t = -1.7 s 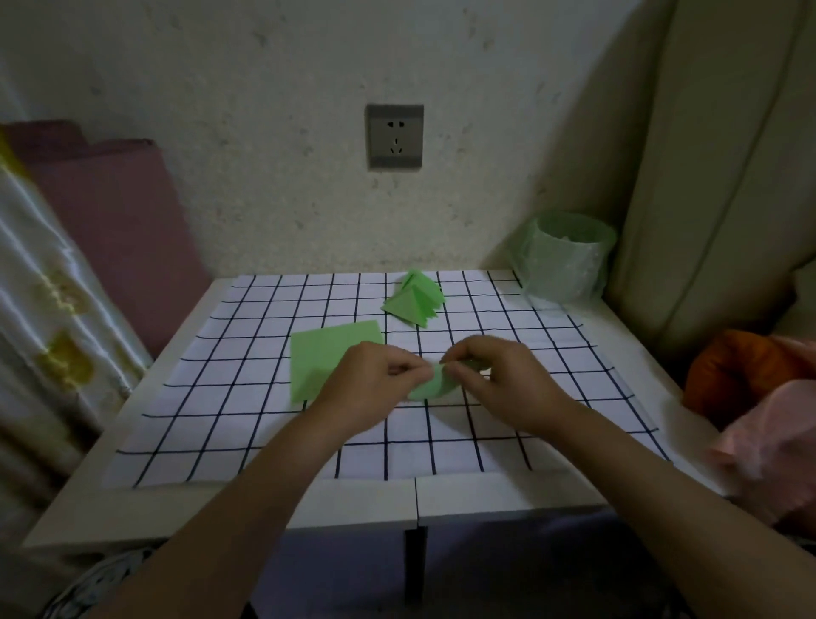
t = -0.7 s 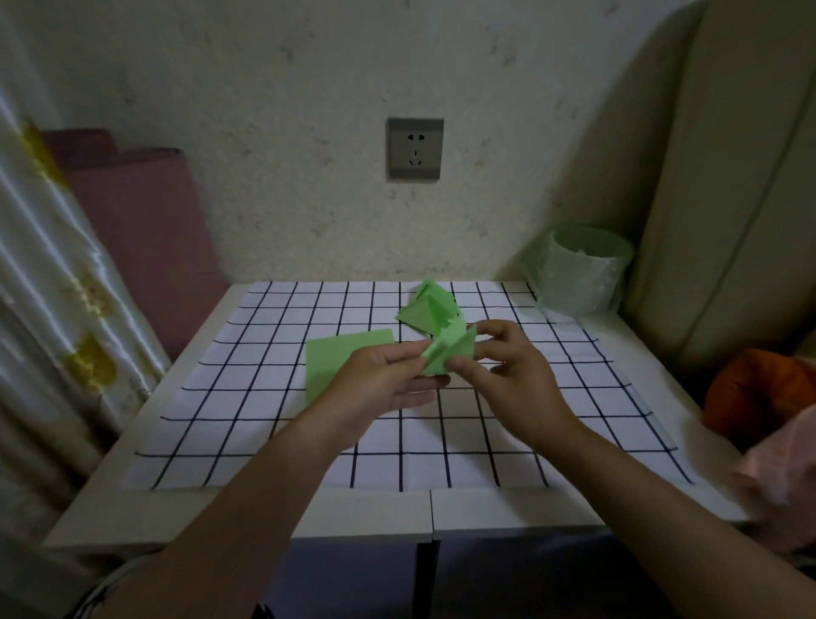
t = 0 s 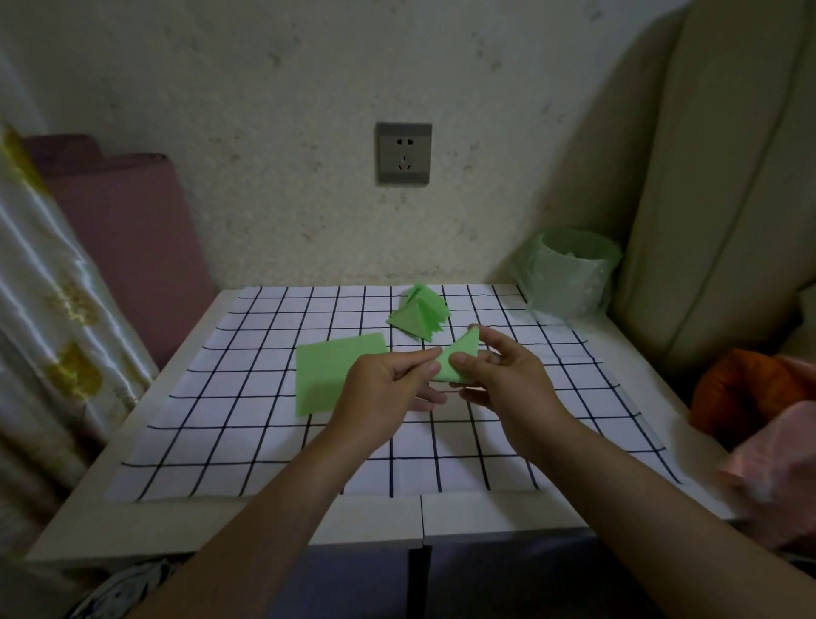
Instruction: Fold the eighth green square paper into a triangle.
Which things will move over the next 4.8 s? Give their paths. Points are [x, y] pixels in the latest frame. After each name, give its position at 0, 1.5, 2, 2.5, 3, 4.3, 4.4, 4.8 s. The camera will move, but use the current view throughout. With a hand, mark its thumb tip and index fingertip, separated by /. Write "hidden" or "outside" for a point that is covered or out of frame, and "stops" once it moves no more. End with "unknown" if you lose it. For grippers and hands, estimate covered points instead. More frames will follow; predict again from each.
green paper folded into a small triangle: [455, 359] [433, 391] [430, 406] [438, 397] [438, 394] [455, 408] stops
left hand: [432, 367]/[441, 346] [413, 374]/[423, 368] [420, 386]/[428, 381] [420, 386]/[430, 369] [415, 374]/[419, 370] [443, 389]/[445, 395] [441, 391]/[441, 397] [439, 388]/[439, 400]
right hand: [453, 359]/[465, 329] [462, 397]/[447, 374] [451, 397]/[439, 382] [449, 386]/[446, 385] [454, 388]/[448, 384] [441, 369]/[439, 370] [443, 364]/[438, 367] [449, 361]/[443, 364]

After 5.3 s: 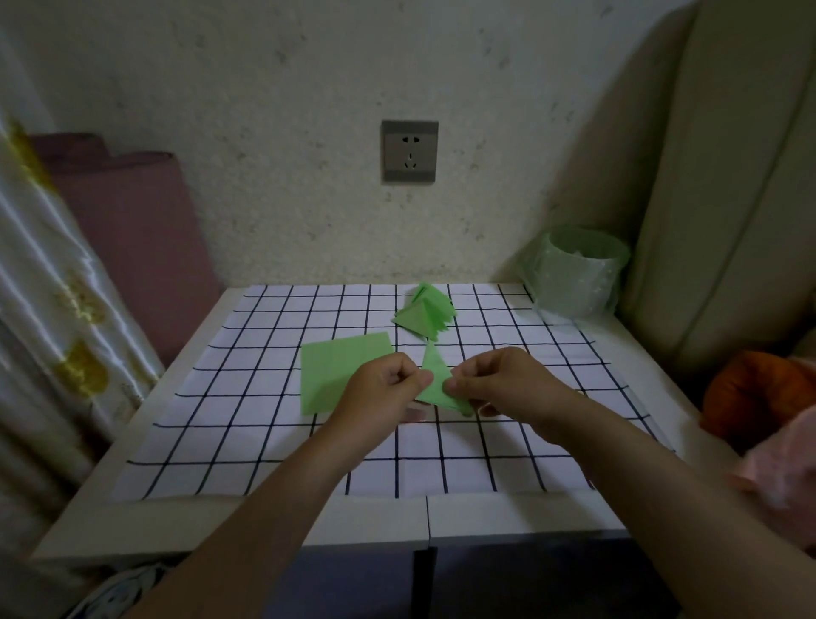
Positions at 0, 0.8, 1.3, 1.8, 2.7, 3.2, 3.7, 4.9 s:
green paper folded into a small triangle: [437, 384] [435, 424] [432, 421] [435, 428] [429, 431] [425, 427] [438, 419] [433, 427]
left hand: [427, 373]/[417, 391] [419, 449]/[425, 436] [419, 439]/[423, 443] [419, 438]/[423, 442] [413, 440]/[423, 430] [424, 439]/[424, 417] [423, 402]/[428, 409] [422, 405]/[425, 421]
right hand: [445, 387]/[449, 392] [461, 436]/[449, 438] [438, 426]/[413, 425] [444, 410]/[433, 408] [431, 414]/[429, 399] [435, 439]/[434, 421] [442, 391]/[436, 398] [437, 403]/[437, 414]

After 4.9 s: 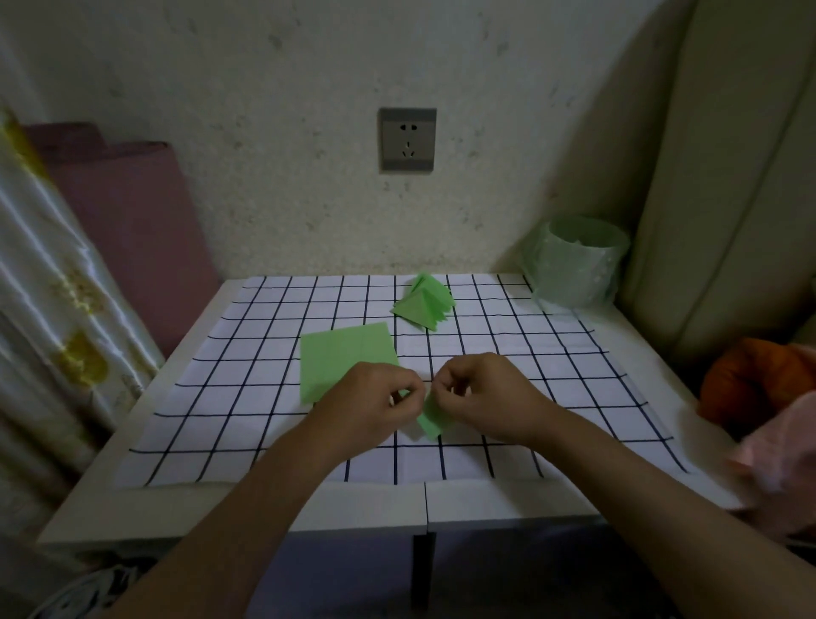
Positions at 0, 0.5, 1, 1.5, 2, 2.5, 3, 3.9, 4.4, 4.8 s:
green paper folded into a small triangle: [431, 415] [390, 379] [417, 374] [421, 422] [390, 411] [401, 416] [411, 417] [414, 382] [426, 409] [432, 442]
left hand: [420, 393]/[423, 408] [368, 361]/[373, 376] [401, 352]/[405, 353] [424, 378]/[427, 385] [404, 376]/[408, 385] [413, 383]/[416, 391] [402, 393]/[407, 392] [415, 385]/[419, 379] [410, 384]/[413, 401] [421, 423]/[429, 425]
right hand: [435, 391]/[435, 402] [472, 390]/[475, 400] [433, 362]/[429, 374] [430, 376]/[432, 389] [452, 389]/[464, 404] [426, 381]/[430, 394] [438, 383]/[438, 396] [434, 367]/[435, 376] [438, 375]/[435, 370] [433, 411]/[425, 401]

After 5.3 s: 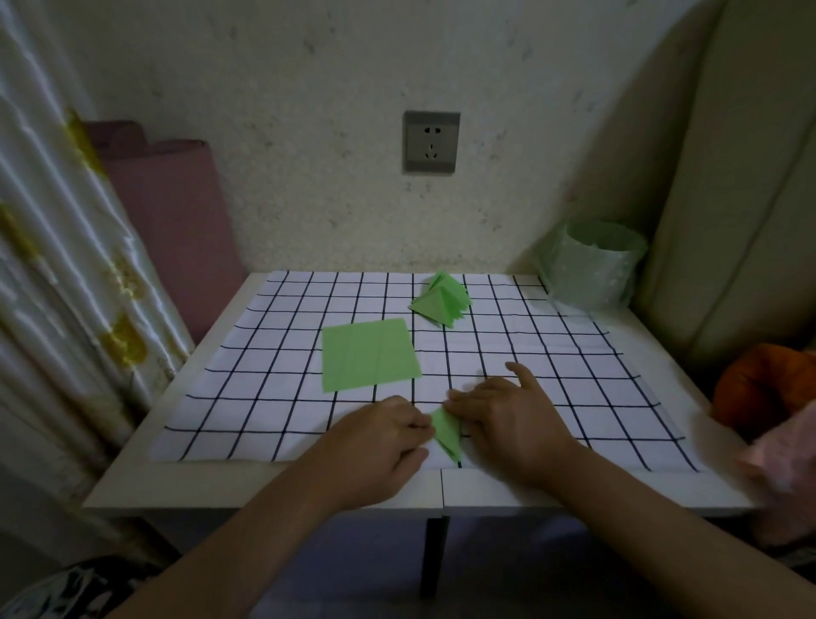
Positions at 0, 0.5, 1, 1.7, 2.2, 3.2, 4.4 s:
green paper folded into a small triangle: [446, 430] [453, 435] [452, 439] [451, 432] [449, 440] [428, 311] [438, 303]
left hand: [427, 447]/[435, 428] [450, 472]/[472, 435] [449, 465]/[473, 458] [449, 415]/[432, 394] [452, 420]/[442, 403] [414, 311]/[419, 308] [422, 309]/[412, 283]
right hand: [472, 426]/[451, 420] [479, 433]/[448, 401] [472, 427]/[444, 405] [463, 409]/[447, 395] [453, 419]/[460, 407] [442, 318]/[438, 315] [451, 313]/[462, 314]

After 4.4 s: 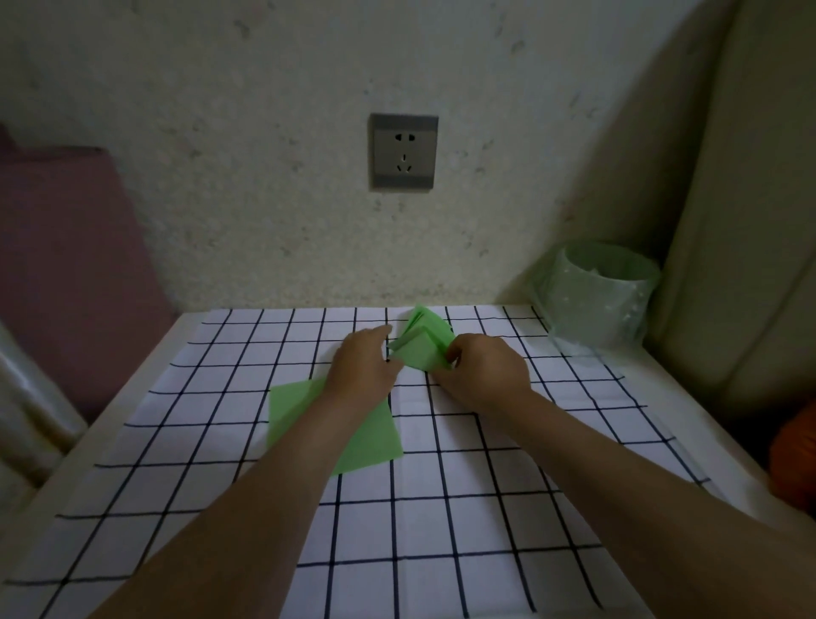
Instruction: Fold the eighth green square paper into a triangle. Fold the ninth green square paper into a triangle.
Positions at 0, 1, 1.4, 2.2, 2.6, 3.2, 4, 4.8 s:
green square paper sheet: [357, 434] [357, 434] [354, 432] [391, 477] [422, 483] [403, 474] [413, 470] [428, 444]
left hand: [400, 356]/[387, 322] [384, 357]/[385, 332] [353, 421]/[340, 381] [390, 490]/[397, 435] [404, 496]/[406, 433] [392, 418]/[379, 406] [393, 433]/[392, 427] [401, 406]/[402, 367]
right hand: [436, 362]/[450, 361] [439, 360]/[458, 336] [391, 418]/[385, 379] [402, 490]/[413, 454] [474, 476]/[437, 457] [433, 442]/[451, 467] [427, 434]/[439, 444] [440, 401]/[435, 418]

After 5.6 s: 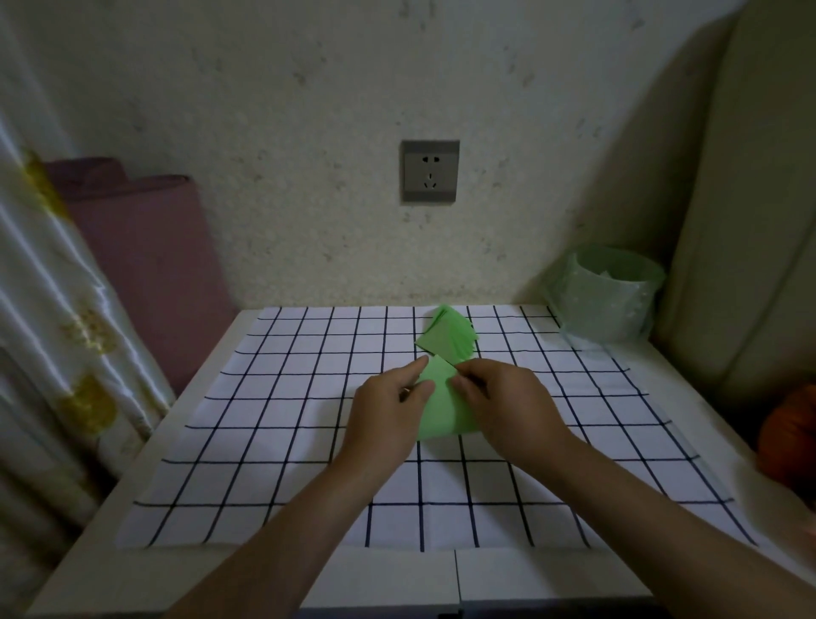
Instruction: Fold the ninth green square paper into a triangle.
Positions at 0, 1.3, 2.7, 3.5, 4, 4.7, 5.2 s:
green square paper sheet: [441, 403] [447, 425] [447, 455] [436, 447] [448, 452] stops
left hand: [427, 378]/[424, 351] [435, 388]/[438, 367] [432, 438]/[438, 444] [442, 516]/[455, 501] [435, 521]/[458, 484] [354, 501]/[366, 477] [450, 512]/[451, 459]
right hand: [456, 374]/[448, 374] [453, 387]/[453, 410] [443, 435]/[461, 444] [463, 489]/[470, 452] [485, 513]/[474, 498] [479, 505]/[478, 499] [474, 511]/[479, 504]

